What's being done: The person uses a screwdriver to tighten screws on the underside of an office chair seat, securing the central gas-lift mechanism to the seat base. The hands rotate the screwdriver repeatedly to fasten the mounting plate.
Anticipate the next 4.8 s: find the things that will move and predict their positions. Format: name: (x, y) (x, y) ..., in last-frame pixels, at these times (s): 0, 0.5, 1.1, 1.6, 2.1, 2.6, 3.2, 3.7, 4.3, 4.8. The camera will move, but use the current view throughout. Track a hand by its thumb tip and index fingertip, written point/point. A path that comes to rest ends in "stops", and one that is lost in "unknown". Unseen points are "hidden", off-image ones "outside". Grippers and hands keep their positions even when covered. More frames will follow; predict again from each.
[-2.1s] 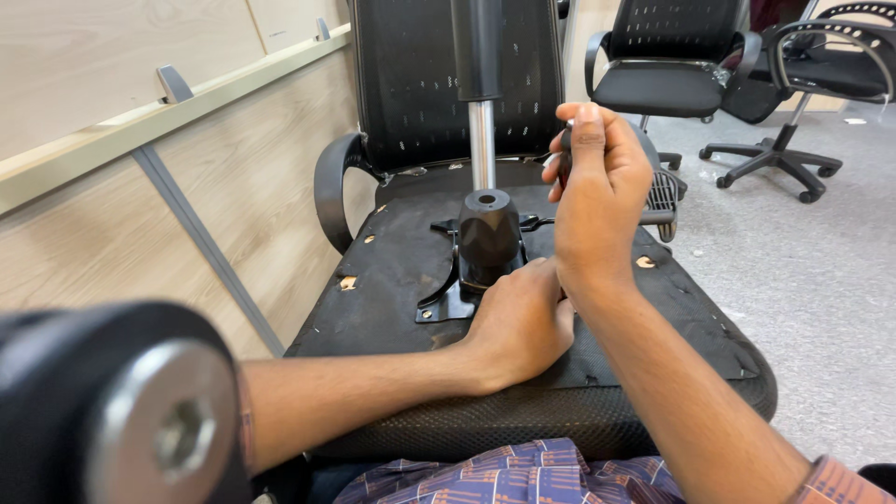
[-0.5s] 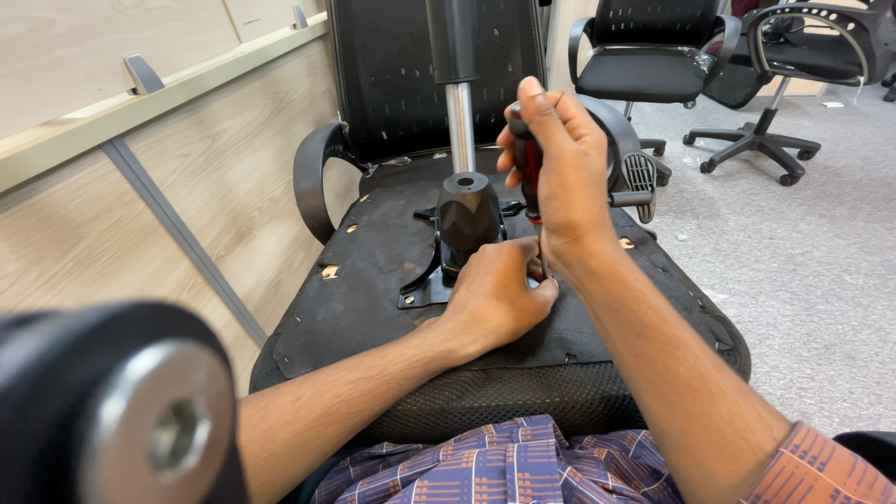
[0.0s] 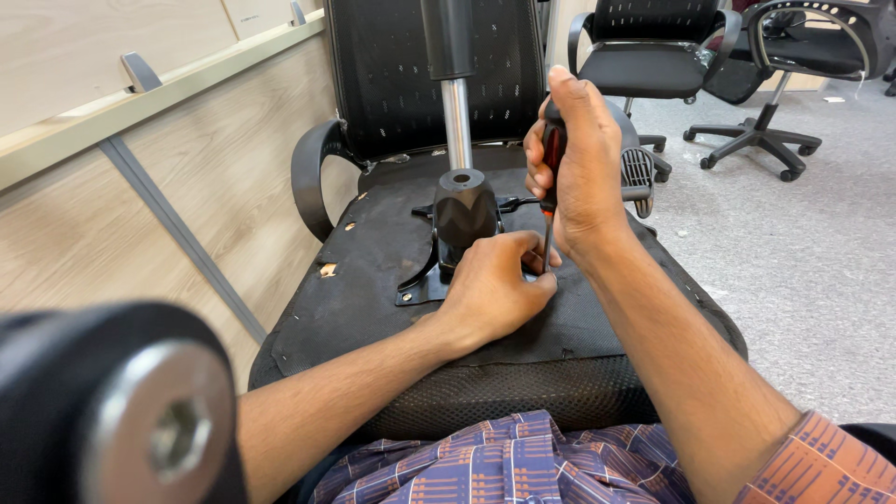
red and black screwdriver: (550, 185) (557, 181) (534, 190) (547, 186) (562, 186) (543, 175) (519, 191) (535, 189) (526, 188) (553, 175)
left hand: (550, 278)/(550, 264) (548, 282)/(548, 259) (549, 283)/(545, 269) (554, 281)/(546, 262) (552, 277)/(547, 263) (547, 276)/(542, 256) (553, 278)/(538, 251) (553, 278)/(544, 266) (552, 276)/(538, 254) (558, 277)/(547, 263)
right hand: (564, 75)/(547, 117) (581, 70)/(562, 83) (530, 82)/(531, 114) (575, 71)/(539, 104) (586, 66)/(566, 109) (588, 56)/(550, 96) (489, 92)/(500, 111) (521, 84)/(528, 103) (518, 83)/(513, 112) (570, 75)/(545, 88)

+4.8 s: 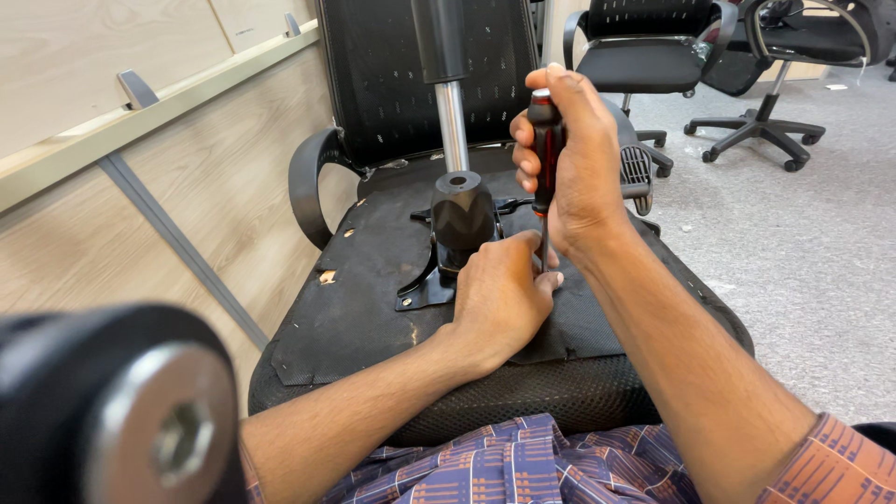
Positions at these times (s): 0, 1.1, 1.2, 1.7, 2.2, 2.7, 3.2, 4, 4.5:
red and black screwdriver: (545, 179) (542, 177) (540, 181) (551, 187) (552, 190) (548, 184) (543, 188) (528, 188) (526, 192)
left hand: (554, 280)/(542, 267) (557, 277)/(546, 275) (558, 279)/(545, 276) (550, 278)/(549, 272) (553, 282)/(546, 275) (546, 281)/(549, 267) (545, 287)/(545, 262) (535, 286)/(536, 270) (538, 283)/(533, 271)
right hand: (557, 80)/(534, 93) (559, 69)/(520, 101) (553, 72)/(514, 108) (560, 74)/(535, 106) (534, 87)/(541, 129) (553, 73)/(555, 106) (541, 77)/(544, 105) (534, 84)/(507, 122) (505, 101)/(505, 117)

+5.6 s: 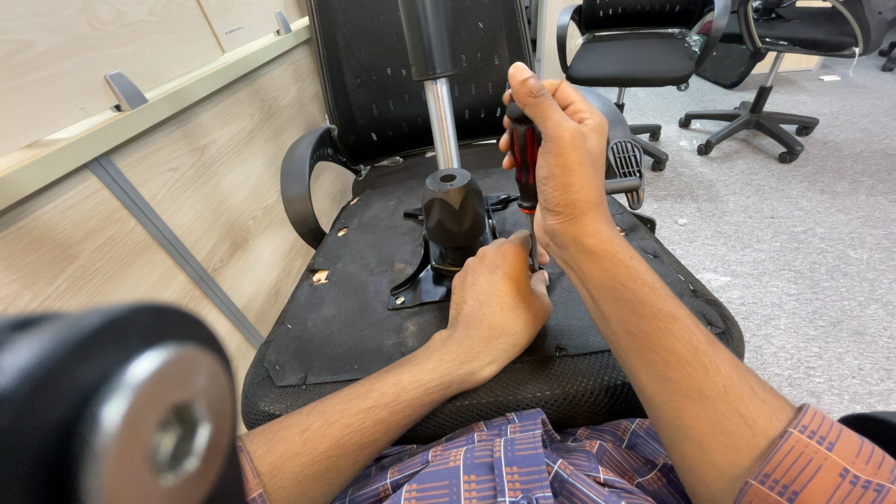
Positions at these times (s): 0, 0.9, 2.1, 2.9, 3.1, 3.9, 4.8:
red and black screwdriver: (526, 182) (541, 175) (408, 200) (385, 196) (391, 197) (382, 205) (382, 216)
left hand: (542, 277)/(535, 266) (543, 273)/(536, 268) (425, 280)/(423, 269) (407, 279)/(399, 269) (407, 291)/(403, 276) (401, 303)/(398, 286) (404, 301)/(401, 285)
right hand: (521, 71)/(513, 108) (580, 65)/(529, 109) (379, 127)/(394, 101) (354, 110)/(359, 112) (369, 107)/(375, 111) (346, 141)/(357, 109) (343, 147)/(360, 119)

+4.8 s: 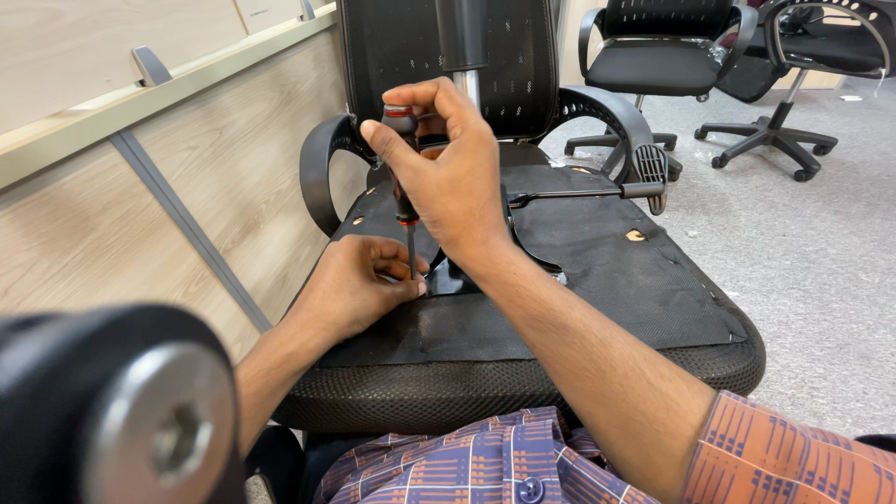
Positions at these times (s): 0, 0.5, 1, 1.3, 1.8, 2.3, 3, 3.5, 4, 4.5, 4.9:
red and black screwdriver: (405, 203) (390, 166) (407, 194) (407, 195) (402, 199) (392, 206) (406, 195) (416, 200) (404, 202) (393, 196) (391, 199)
right hand: (371, 132)/(389, 106) (341, 155)/(360, 127) (402, 121)/(390, 100) (419, 116)/(378, 106) (396, 106)/(365, 129) (400, 107)/(353, 142) (414, 93)/(370, 132) (416, 96)/(389, 128) (396, 103)/(378, 129) (372, 118)/(371, 140) (384, 103)/(349, 133)

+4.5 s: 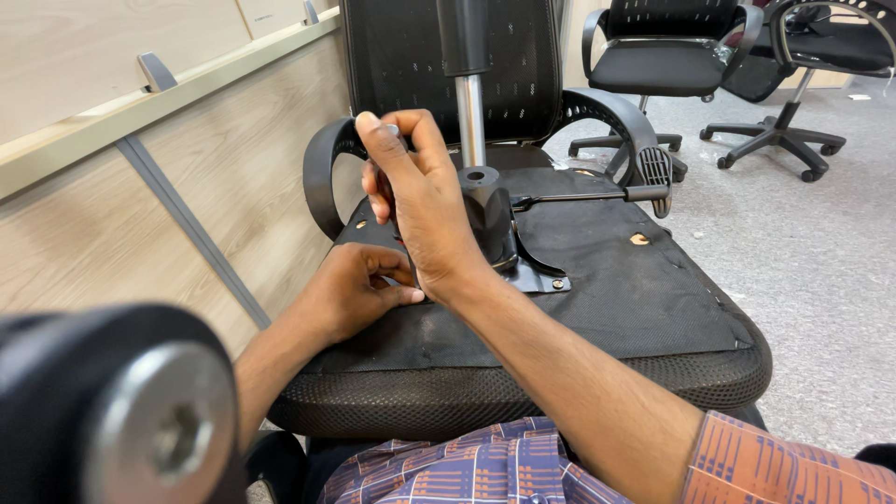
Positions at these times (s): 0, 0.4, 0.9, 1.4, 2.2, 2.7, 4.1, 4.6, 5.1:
red and black screwdriver: (392, 203) (391, 206) (402, 204) (413, 204) (421, 207) (415, 201) (415, 200) (418, 204) (419, 206)
right hand: (371, 126)/(371, 147) (383, 111)/(348, 141) (398, 100)/(361, 134) (413, 104)/(379, 139) (420, 115)/(411, 124) (434, 113)/(403, 114) (415, 108)/(401, 131) (415, 111)/(405, 133) (404, 115)/(398, 153)

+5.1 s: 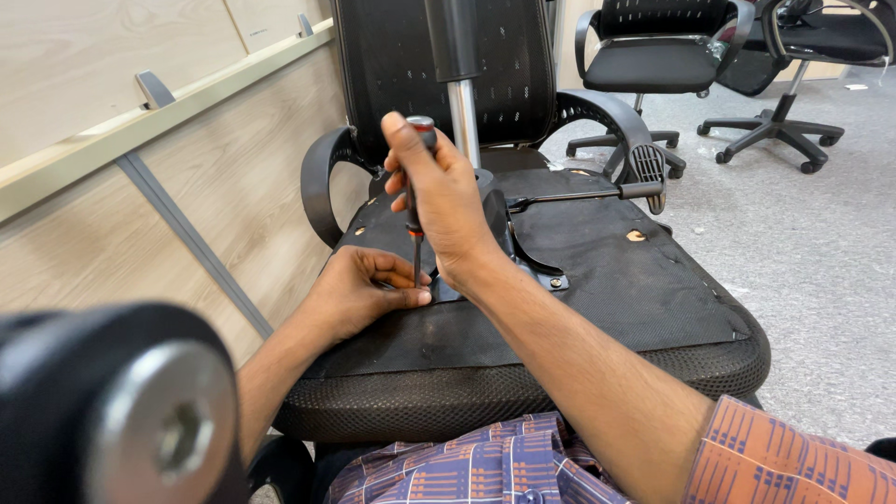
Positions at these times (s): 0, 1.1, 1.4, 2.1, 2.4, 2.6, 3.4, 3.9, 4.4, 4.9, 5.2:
red and black screwdriver: (413, 210) (399, 204) (404, 193) (394, 196) (381, 202) (392, 196) (398, 198) (401, 196) (403, 197) (390, 199) (394, 196)
right hand: (394, 121)/(391, 158) (395, 157)/(377, 162) (379, 195)/(389, 191) (380, 215)/(389, 202) (379, 223)/(383, 216) (391, 213)/(386, 206) (386, 223)/(407, 209) (385, 221)/(406, 202) (393, 215)/(396, 183) (383, 226)/(407, 202) (390, 214)/(390, 205)

